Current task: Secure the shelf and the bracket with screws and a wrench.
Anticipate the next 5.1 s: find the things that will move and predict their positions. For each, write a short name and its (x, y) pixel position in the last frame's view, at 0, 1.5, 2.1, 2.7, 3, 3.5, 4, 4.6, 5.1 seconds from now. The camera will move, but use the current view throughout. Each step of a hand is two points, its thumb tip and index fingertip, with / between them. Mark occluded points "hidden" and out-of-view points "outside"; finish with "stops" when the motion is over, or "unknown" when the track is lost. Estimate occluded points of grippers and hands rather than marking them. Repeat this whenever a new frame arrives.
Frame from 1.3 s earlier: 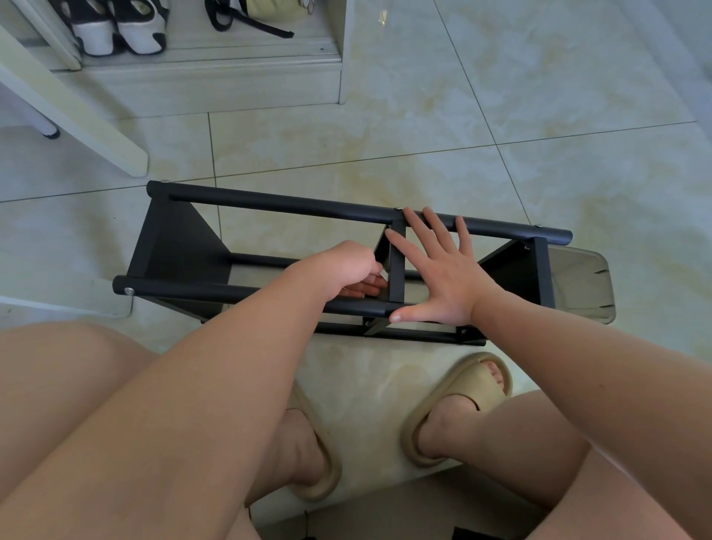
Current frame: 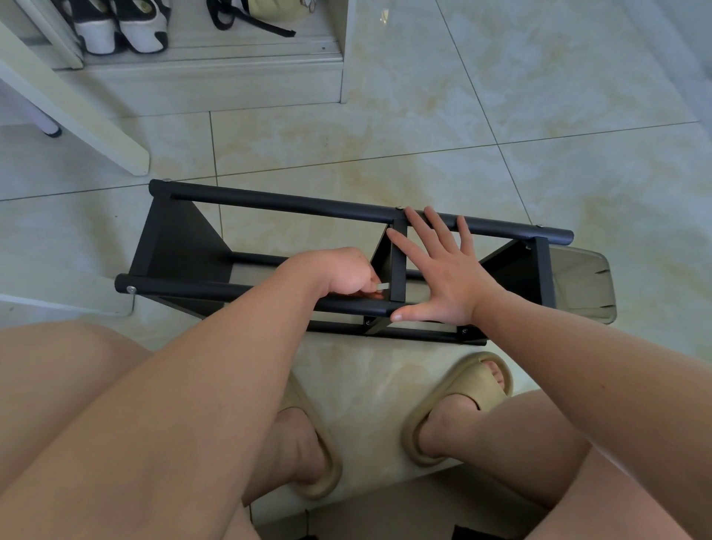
small silver wrench: (380, 286) (383, 262) (383, 263) (384, 271) (382, 273) (380, 279) (380, 285) (371, 288) (386, 270)
left hand: (372, 288)/(380, 293) (381, 251)/(383, 252) (379, 250)/(384, 252) (382, 260)/(380, 267) (381, 264)/(380, 274) (375, 273)/(378, 282) (372, 285)/(379, 294) (362, 284)/(355, 292) (390, 258)/(383, 259)

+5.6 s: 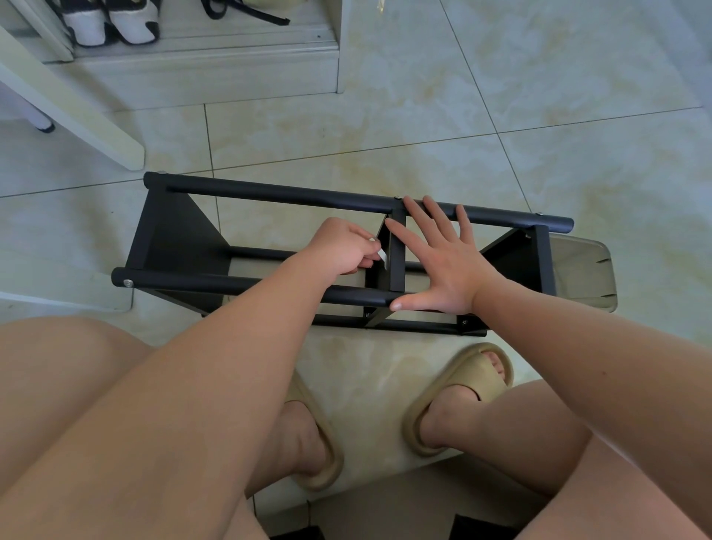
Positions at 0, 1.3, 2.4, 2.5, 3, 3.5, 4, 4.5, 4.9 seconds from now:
black metal shelf rack: (396, 256) (396, 257) (396, 256) (396, 256) (395, 255) (391, 251) (390, 247) (368, 207) (370, 192)
small silver wrench: (380, 253) (381, 266) (379, 277) (379, 278) (380, 282) (379, 169) (370, 183) (346, 153) (354, 219)
left hand: (378, 240)/(378, 242) (376, 254)/(380, 262) (371, 275)/(379, 286) (372, 276)/(379, 286) (364, 282)/(357, 295) (349, 167)/(351, 175) (349, 183)/(354, 196) (325, 159)/(326, 159) (337, 215)/(333, 223)
right hand: (387, 302)/(388, 217) (385, 304)/(388, 220) (386, 304)/(387, 219) (385, 304)/(388, 220) (388, 306)/(388, 219) (430, 228)/(431, 205) (407, 212)/(436, 213) (390, 190)/(411, 192) (397, 246)/(406, 240)

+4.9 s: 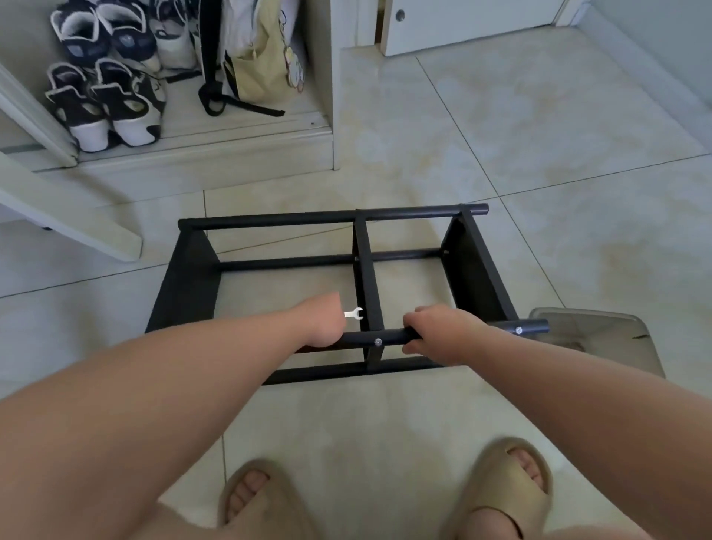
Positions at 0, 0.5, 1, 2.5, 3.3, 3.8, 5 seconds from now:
black metal shelf rack: (367, 284) (358, 286) (342, 297) (336, 295) stops
small silver wrench: (352, 314) (348, 331) (331, 366) (339, 346) (338, 343) (339, 352) (335, 367)
left hand: (333, 312)/(328, 319) (320, 336)/(315, 348) (316, 363)/(314, 375) (338, 341)/(340, 342) (337, 340)/(337, 341) (336, 346)/(338, 352) (329, 369)/(334, 373)
right hand: (401, 344)/(411, 336) (387, 366)/(387, 324) (344, 396)/(337, 309) (333, 395)/(339, 311) stops

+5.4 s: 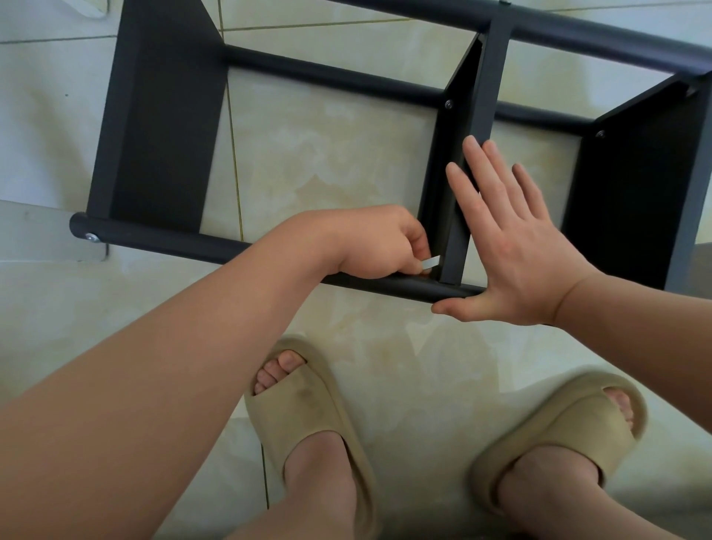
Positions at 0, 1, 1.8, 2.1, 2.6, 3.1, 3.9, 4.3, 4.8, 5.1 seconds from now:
small silver wrench: (428, 263) (439, 218) (437, 224) (438, 234) (433, 239) (432, 246) (427, 259) (425, 256) (433, 238) (434, 230)
left hand: (420, 267)/(424, 271) (446, 211)/(441, 212) (443, 216)/(441, 222) (439, 224)/(437, 234) (429, 231)/(434, 240) (423, 235)/(429, 244) (410, 263)/(416, 269) (408, 256)/(415, 262) (438, 232)/(439, 231) (439, 220)/(436, 215)

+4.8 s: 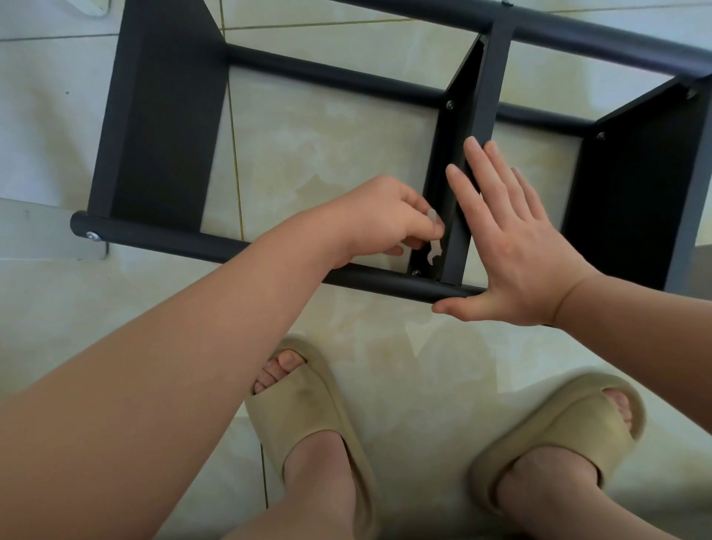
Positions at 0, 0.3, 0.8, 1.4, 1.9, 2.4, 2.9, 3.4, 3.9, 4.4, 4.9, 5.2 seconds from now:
small silver wrench: (434, 238) (435, 231) (435, 223) (439, 221) (439, 231) (434, 238) (430, 245) (426, 254) (424, 262) (432, 253) (440, 228) (440, 216)
left hand: (439, 232)/(440, 232) (440, 221)/(437, 215) (438, 207)/(437, 203) (442, 217)/(443, 213) (440, 220)/(439, 226) (430, 227)/(432, 236) (419, 233)/(426, 244) (409, 253)/(417, 264) (414, 259)/(415, 267) (431, 238)/(436, 241) (445, 214)/(438, 217) (442, 204)/(441, 208)

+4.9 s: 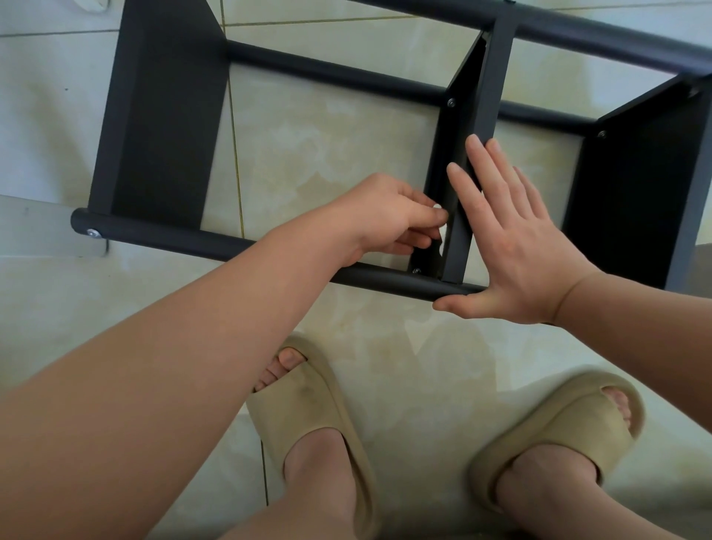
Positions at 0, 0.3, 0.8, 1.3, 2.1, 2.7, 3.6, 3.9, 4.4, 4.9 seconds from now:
small silver wrench: (442, 226) (441, 214) (441, 228) (438, 233) (430, 251) (423, 260) (439, 223) (440, 218) (441, 231) (436, 236)
left hand: (446, 212)/(440, 215) (444, 202)/(442, 206) (442, 216)/(445, 225) (436, 221)/(441, 235) (417, 248)/(424, 257) (415, 256)/(415, 261) (441, 220)/(439, 214) (442, 208)/(443, 209) (441, 219)/(444, 226) (429, 224)/(439, 234)

